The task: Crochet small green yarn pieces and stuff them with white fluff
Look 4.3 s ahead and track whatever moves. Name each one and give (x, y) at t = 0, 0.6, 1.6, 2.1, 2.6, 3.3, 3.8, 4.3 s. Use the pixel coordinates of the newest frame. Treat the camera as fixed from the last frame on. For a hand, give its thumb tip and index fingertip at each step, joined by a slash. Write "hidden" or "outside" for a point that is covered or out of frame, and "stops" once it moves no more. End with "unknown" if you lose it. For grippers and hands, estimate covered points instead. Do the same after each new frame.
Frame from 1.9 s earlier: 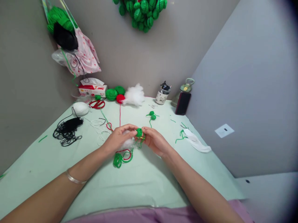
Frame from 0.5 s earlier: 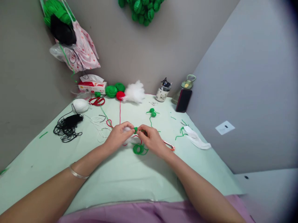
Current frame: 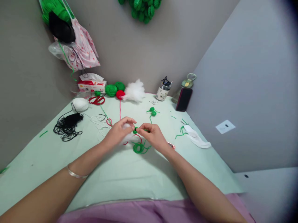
small tuft of white fluff: (131, 138) (139, 138) (137, 127) (137, 131) (136, 133) (135, 133) stops
left hand: (134, 127)/(134, 122) (142, 127)/(145, 128) (140, 130)/(136, 131) (139, 131)/(136, 125) (136, 133)/(137, 129) (135, 133)/(134, 132) (134, 132)/(131, 129) (135, 131)/(133, 127)

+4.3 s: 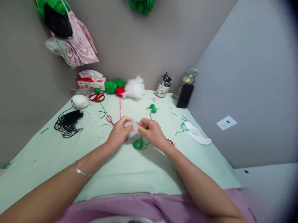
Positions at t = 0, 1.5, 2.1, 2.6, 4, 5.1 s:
small green crochet piece: hidden hidden (141, 128) hidden (133, 124) (134, 124)

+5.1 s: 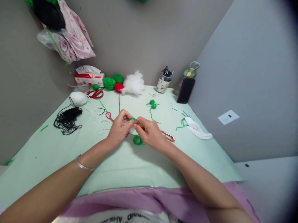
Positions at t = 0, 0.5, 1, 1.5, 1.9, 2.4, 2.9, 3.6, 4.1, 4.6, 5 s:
small tuft of white fluff: (132, 128) (135, 127) (130, 129) (135, 127) (134, 130) (132, 128) (133, 127) (129, 129) (135, 120) (133, 122) (135, 125)
right hand: (136, 125)/(139, 130) (138, 121)/(142, 126) (136, 128)/(137, 130) (139, 122)/(142, 126) (135, 126)/(136, 132) (137, 117)/(140, 116) (138, 122)/(144, 127) (136, 126)/(140, 129) (137, 121)/(141, 126) (135, 126)/(138, 132) (135, 121)/(140, 127)

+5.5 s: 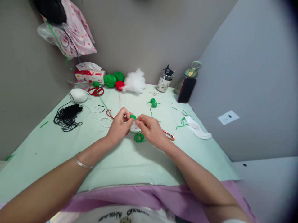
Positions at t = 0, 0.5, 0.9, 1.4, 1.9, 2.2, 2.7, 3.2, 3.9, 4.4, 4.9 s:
small tuft of white fluff: (134, 125) (136, 125) (136, 123) (136, 125) (137, 120) (137, 121) (136, 121) hidden hidden (134, 117) (136, 121)
left hand: (136, 120)/(128, 119) (137, 117)/(133, 116) (136, 118)/(130, 116) (138, 120)/(131, 117) (138, 115)/(133, 118) (140, 120)/(131, 118) (139, 118)/(133, 117) (139, 121)/(130, 117) (139, 119)/(131, 118) (136, 117)/(129, 114) (138, 114)/(132, 117)
right hand: (137, 121)/(139, 127) (138, 118)/(143, 125) (138, 122)/(139, 127) (138, 120)/(140, 127) (139, 120)/(143, 126) (138, 120)/(142, 127) (139, 121)/(144, 126) (137, 123)/(139, 129) (137, 120)/(141, 126) (137, 112)/(137, 123) (139, 120)/(142, 126)

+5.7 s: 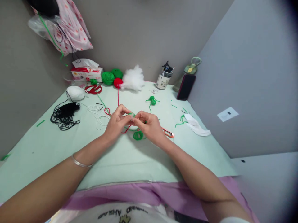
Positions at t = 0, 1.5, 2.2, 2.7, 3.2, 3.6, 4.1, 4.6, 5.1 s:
small green crochet piece: (132, 115) (129, 111) (128, 112) (129, 112) (129, 112) (129, 112) (130, 114) (127, 109) (130, 113)
yellow-handled crochet hook: hidden (138, 121) (146, 124) (145, 124) (145, 125) (147, 124) (146, 128) (144, 134) (142, 124)
left hand: (135, 115)/(129, 114) (134, 114)/(131, 107) (133, 114)/(132, 108) (134, 113)/(134, 107) (133, 114)/(131, 109) (135, 115)/(131, 109) (133, 114)/(132, 114) (129, 111)/(130, 106) (133, 115)/(131, 111)
right hand: (132, 119)/(137, 124) (140, 122)/(136, 116) (140, 114)/(134, 116) (139, 114)/(132, 122) (137, 117)/(134, 123) (138, 118)/(137, 122) (132, 122)/(133, 128) (130, 127)/(126, 136) (136, 114)/(133, 116)

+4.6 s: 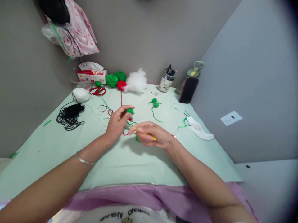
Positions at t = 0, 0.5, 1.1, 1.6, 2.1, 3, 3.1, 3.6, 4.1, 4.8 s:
small green crochet piece: (130, 111) (134, 115) (134, 115) (135, 117) (134, 119) (128, 112) (128, 112) (133, 114) stops
yellow-handled crochet hook: (148, 136) (145, 126) (148, 132) (149, 133) (149, 138) (148, 151) (149, 143) (150, 131) stops
left hand: (133, 113)/(133, 108) (137, 117)/(135, 113) (137, 117)/(137, 111) (138, 119)/(138, 114) (138, 120)/(138, 118) (131, 115)/(129, 109) (132, 114)/(131, 107) (138, 115)/(135, 111) stops
right hand: (134, 129)/(130, 137) (140, 116)/(137, 118) (140, 119)/(134, 126) (139, 123)/(134, 130) (138, 123)/(138, 131) (131, 145)/(128, 156) (133, 135)/(129, 145) (139, 120)/(135, 126) (140, 119)/(139, 127) (139, 122)/(139, 130)

